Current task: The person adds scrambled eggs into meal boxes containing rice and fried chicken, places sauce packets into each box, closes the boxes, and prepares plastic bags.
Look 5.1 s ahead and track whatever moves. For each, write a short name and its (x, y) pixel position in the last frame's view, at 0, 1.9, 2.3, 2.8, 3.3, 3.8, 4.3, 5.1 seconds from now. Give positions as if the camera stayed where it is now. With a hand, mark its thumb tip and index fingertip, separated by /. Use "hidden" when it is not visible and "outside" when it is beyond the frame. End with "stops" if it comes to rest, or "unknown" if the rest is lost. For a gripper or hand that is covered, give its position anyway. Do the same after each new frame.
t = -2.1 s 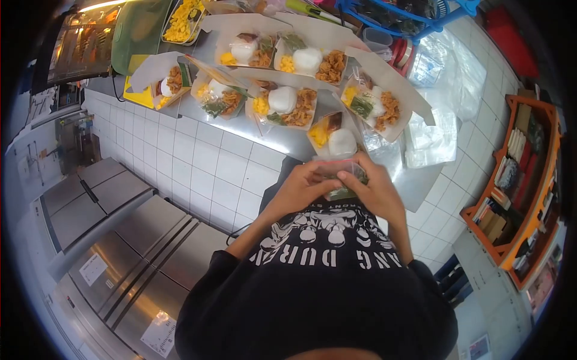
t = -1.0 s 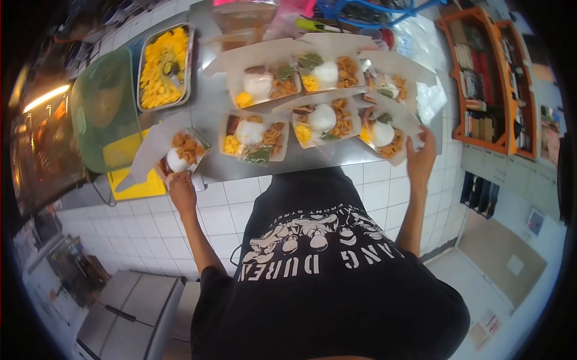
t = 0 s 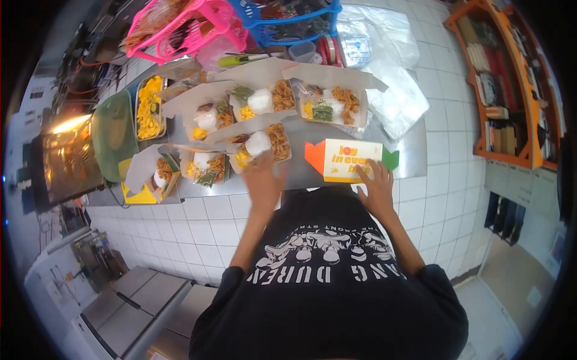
cardboard meal box with rice and chicken: (352, 161) (362, 147) stops
white paper receipt: hidden (46, 217) (167, 201) (186, 195) (187, 190) (181, 189) (177, 185) (176, 186)
black pen: hidden hidden hidden hidden (245, 49) (180, 196) (194, 189) (192, 189)
left hand: (284, 167)/(275, 153) (51, 214)/(48, 210) (171, 203)/(165, 194) (193, 193)/(184, 185) (194, 194)/(186, 183) (190, 196)/(178, 183) stops
right hand: (363, 186)/(359, 167) (177, 208)/(177, 204) (232, 58)/(241, 52) (264, 46)/(269, 39) (238, 42)/(243, 31) (175, 203)/(177, 202) (186, 192)/(187, 188) (185, 192)/(187, 188)

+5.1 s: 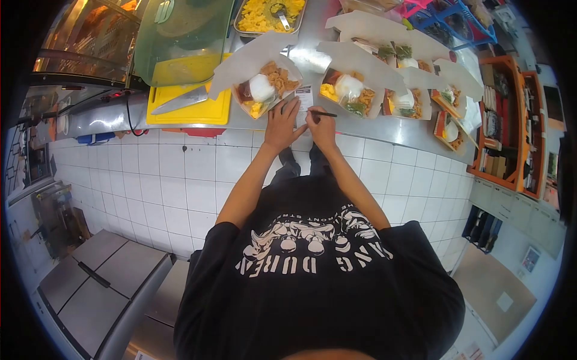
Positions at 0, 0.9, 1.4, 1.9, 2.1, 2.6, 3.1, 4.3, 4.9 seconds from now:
white paper receipt: (303, 103) (304, 102) (304, 103) (306, 110) (291, 128) (325, 6) (329, 36) stops
black pen: (322, 113) (323, 117) (327, 121) (316, 110) (311, 107) (341, 85) (337, 34) (319, 47) (319, 47)
left hand: (305, 126)/(299, 101) (308, 127)/(299, 102) (309, 130)/(299, 103) (301, 131)/(302, 116) (292, 136)/(291, 128) (318, 15)/outside (329, 35)/(319, 24) (351, 106)/(356, 100) (374, 105)/(371, 100)
right hand: (308, 114)/(309, 111) (308, 120)/(309, 117) (311, 123)/(311, 121) (314, 126)/(322, 129) (315, 125)/(320, 126) (348, 66)/(344, 62) (369, 32)/(373, 44) (371, 122)/(373, 118) (372, 133)/(371, 130)

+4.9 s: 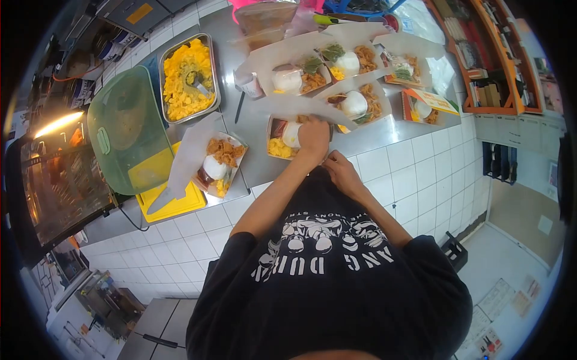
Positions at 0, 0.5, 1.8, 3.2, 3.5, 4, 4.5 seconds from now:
cardboard meal box with rice and chicken: (298, 137) (300, 147) (291, 149) stops
left hand: (322, 134)/(317, 129) (308, 155)/(291, 144) (269, 153)/(265, 150) (268, 157)/(263, 151) (268, 157)/(264, 152) (271, 162)/(259, 152) (288, 173)/(291, 154)
right hand: (328, 167)/(326, 164) (335, 158)/(324, 142) (317, 133)/(323, 132) (314, 135)/(323, 134) (314, 134)/(317, 138) (318, 140)/(320, 131) (313, 166)/(300, 149)

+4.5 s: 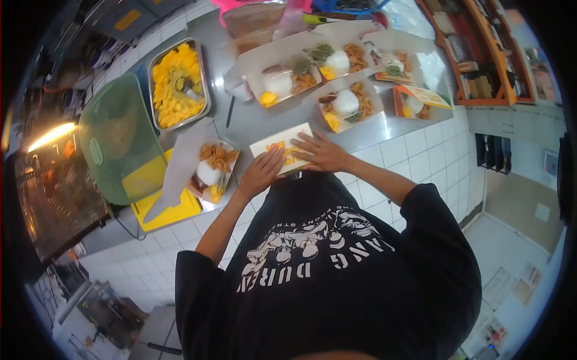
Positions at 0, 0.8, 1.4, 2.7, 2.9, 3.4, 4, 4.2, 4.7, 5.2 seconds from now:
cardboard meal box with rice and chicken: (283, 149) (268, 137) (262, 139) stops
cardboard meal box with rice and chicken: (348, 104) (347, 106) (347, 113) (352, 111) (352, 111) (352, 113) (353, 112) (355, 112) (357, 114) (268, 140)
left hand: (282, 176)/(283, 157) (272, 166)/(280, 148) (344, 118)/(321, 106) (354, 118)/(350, 95) (350, 113)/(327, 101) (336, 116)/(322, 106) (346, 132)/(354, 114) (350, 133)/(357, 115) (340, 119)/(326, 105) (251, 159)/(235, 147)
right hand: (306, 167)/(293, 151) (367, 84)/(360, 69) (372, 106)/(377, 92) (372, 125)/(363, 106) (374, 119)/(369, 99) (373, 125)/(365, 106) (377, 123)/(369, 112) (377, 126)/(370, 114) (380, 116)/(376, 109) (296, 136)/(299, 115)

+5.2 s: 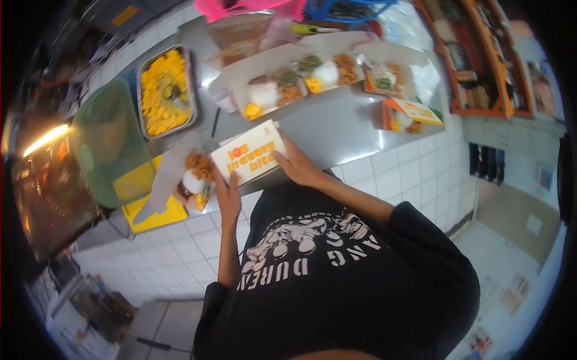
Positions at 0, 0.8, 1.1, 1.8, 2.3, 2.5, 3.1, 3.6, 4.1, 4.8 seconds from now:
cardboard meal box with rice and chicken: (409, 116) (411, 117) (410, 116) (386, 126) (377, 127) (376, 125) (373, 123) (374, 124) (383, 125) (376, 126)
left hand: (232, 173)/(218, 160) (404, 129)/(400, 116) (411, 135)/(406, 120) (384, 127)/(362, 115) (343, 133)/(345, 128) (353, 132)/(351, 130) (354, 125)/(350, 118) (362, 128)/(350, 121) (377, 125)/(363, 127) (365, 129)/(350, 123)
right hand: (277, 152)/(282, 130) (429, 107)/(431, 108) (427, 113)/(429, 111) (413, 118)/(410, 113) (404, 133)/(401, 126) (404, 129)/(400, 125) (407, 119)/(404, 119) (395, 131)/(401, 110) (407, 113)/(400, 115) (400, 115)/(395, 116)

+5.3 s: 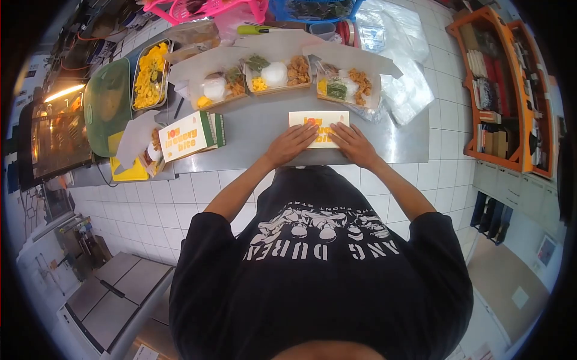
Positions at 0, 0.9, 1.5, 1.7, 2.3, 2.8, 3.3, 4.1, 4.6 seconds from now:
cardboard meal box with rice and chicken: (319, 130) (245, 125) stops
cardboard meal box with rice and chicken: (346, 87) (342, 84) (345, 116) (328, 129) (324, 138) (324, 134) (324, 138) (324, 137) (317, 127)
left hand: (307, 148)/(316, 132) (252, 141)/(254, 125) (321, 132)/(311, 123) (304, 153)/(297, 147) (311, 137)/(291, 128) (301, 134)/(301, 133) (301, 139)/(293, 129) (317, 161)/(321, 141) (299, 148)/(290, 133)
right hand: (340, 150)/(331, 134) (354, 62)/(355, 43) (376, 120)/(362, 105) (354, 145)/(336, 134) (347, 129)/(352, 117) (354, 120)/(353, 124) (347, 129)/(347, 114) (346, 157)/(336, 139) (337, 145)/(332, 120)

